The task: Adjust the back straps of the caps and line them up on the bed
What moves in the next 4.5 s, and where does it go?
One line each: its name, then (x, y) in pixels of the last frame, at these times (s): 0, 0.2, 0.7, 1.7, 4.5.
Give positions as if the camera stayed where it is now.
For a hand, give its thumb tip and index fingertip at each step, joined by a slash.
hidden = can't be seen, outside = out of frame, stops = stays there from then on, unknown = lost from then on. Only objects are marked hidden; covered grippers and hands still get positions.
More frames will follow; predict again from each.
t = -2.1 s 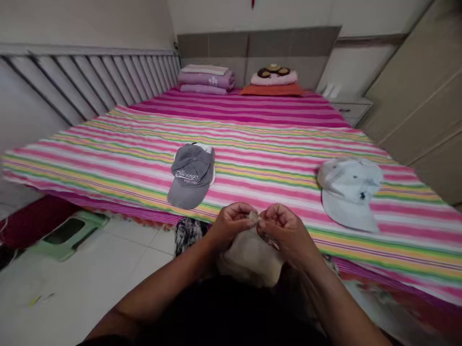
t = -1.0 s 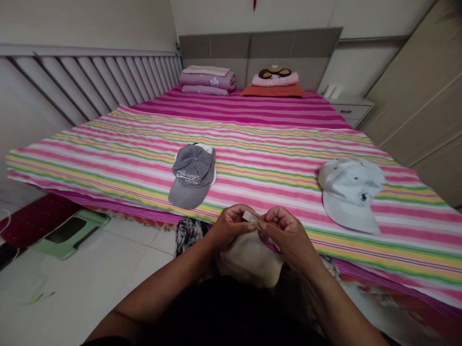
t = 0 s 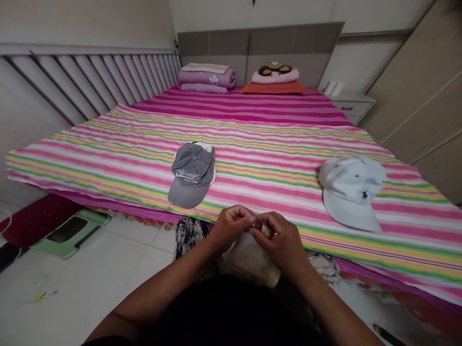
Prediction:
left hand: (256, 218)/(251, 221) (254, 217)/(250, 222) (244, 217)/(238, 219) (248, 222)/(245, 225) unknown
right hand: (253, 229)/(255, 224) (255, 229)/(258, 227) (256, 231)/(265, 228) (267, 222)/(272, 237) unknown

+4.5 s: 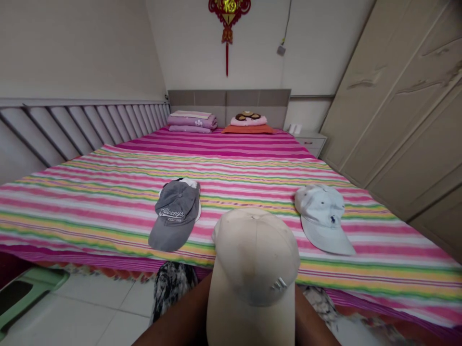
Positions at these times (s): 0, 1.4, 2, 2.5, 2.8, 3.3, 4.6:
beige baseball cap: hidden (258, 256) (276, 203) (279, 208) (275, 212) stops
gray cap with white lettering: (175, 213) (175, 213) (175, 213) (175, 213) (175, 213) (175, 213) (243, 273)

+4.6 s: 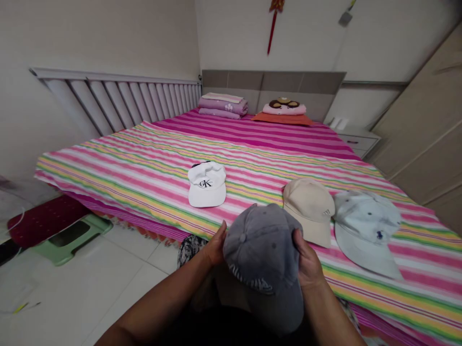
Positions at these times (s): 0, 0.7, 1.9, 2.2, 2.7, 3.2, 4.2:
gray cap with white lettering: (264, 261) (273, 278) (263, 294) (265, 297) (262, 297) (261, 295) (257, 285)
left hand: (228, 220)/(245, 230) (244, 237)/(250, 229) (268, 250)/(268, 245) (267, 251)/(265, 244) (267, 251)/(263, 243) (266, 249)/(263, 245) (263, 248)/(256, 251)
right hand: (294, 229)/(273, 230) (315, 266)/(301, 254) (280, 244)/(280, 252) (278, 245)/(277, 250) (272, 246)/(277, 260) (272, 252)/(272, 255) (265, 258)/(262, 251)

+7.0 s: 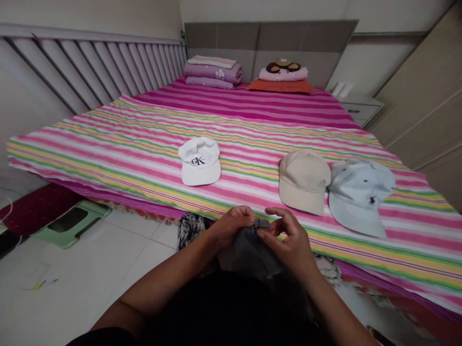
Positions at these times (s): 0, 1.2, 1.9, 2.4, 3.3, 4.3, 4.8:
gray cap with white lettering: (254, 256) (254, 255) (256, 247) (269, 229) (243, 210) (262, 161) (255, 173)
left hand: (256, 219)/(252, 219) (254, 210)/(259, 210) (247, 220)/(246, 216) (216, 168)/(240, 176) (209, 166)/(230, 165) (241, 146)/(245, 144) (241, 172)/(237, 163)
right hand: (260, 229)/(267, 211) (264, 219)/(268, 227) (275, 207)/(271, 213) (314, 191)/(298, 190) (273, 193)/(267, 189) (283, 151)/(280, 148) (264, 186)/(267, 179)

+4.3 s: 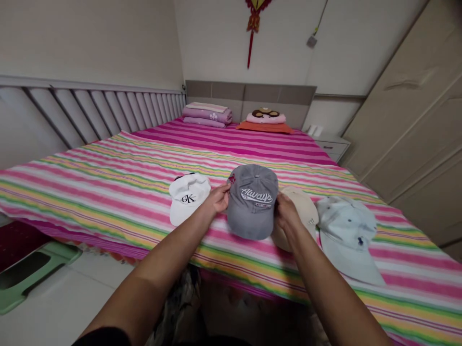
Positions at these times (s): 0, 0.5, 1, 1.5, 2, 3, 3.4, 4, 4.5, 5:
gray cap with white lettering: (252, 201) (246, 211) (246, 209) (246, 219) stops
white CK cap: (188, 197) (188, 197) (188, 197) (188, 197) (185, 190) (245, 265) (262, 271) (262, 286) (242, 330) (244, 334)
left hand: (231, 186)/(236, 183) (233, 209)/(229, 200) (241, 222)/(237, 211) (197, 225)/(199, 228) (175, 207)/(173, 206) (207, 238)/(221, 238) (219, 235)/(232, 232) (224, 237)/(226, 230) (242, 261)/(241, 264) (250, 274)/(246, 267)
right hand: (271, 192)/(268, 188) (256, 227)/(259, 218) (265, 242)/(254, 228) (251, 269)/(248, 256) (244, 283)/(237, 275) (276, 250)/(257, 246) (308, 252)/(282, 255) (311, 274)/(290, 269) (310, 279)/(302, 284) (260, 274)/(263, 277)

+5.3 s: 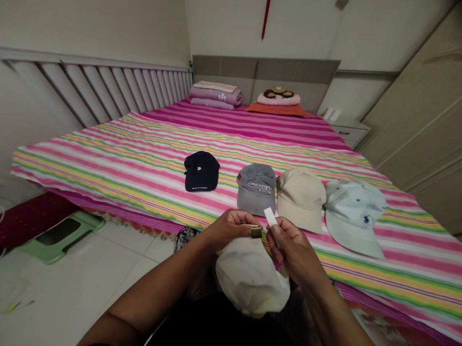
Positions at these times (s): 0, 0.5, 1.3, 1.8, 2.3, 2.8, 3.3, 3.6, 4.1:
right hand: (271, 226)/(270, 232) (269, 230)/(269, 239) (269, 233)/(273, 242) (271, 237)/(274, 247) (270, 235)/(273, 246) (269, 234)/(268, 244) (268, 236)/(266, 245) (266, 234)/(266, 242) (263, 231)/(265, 239)

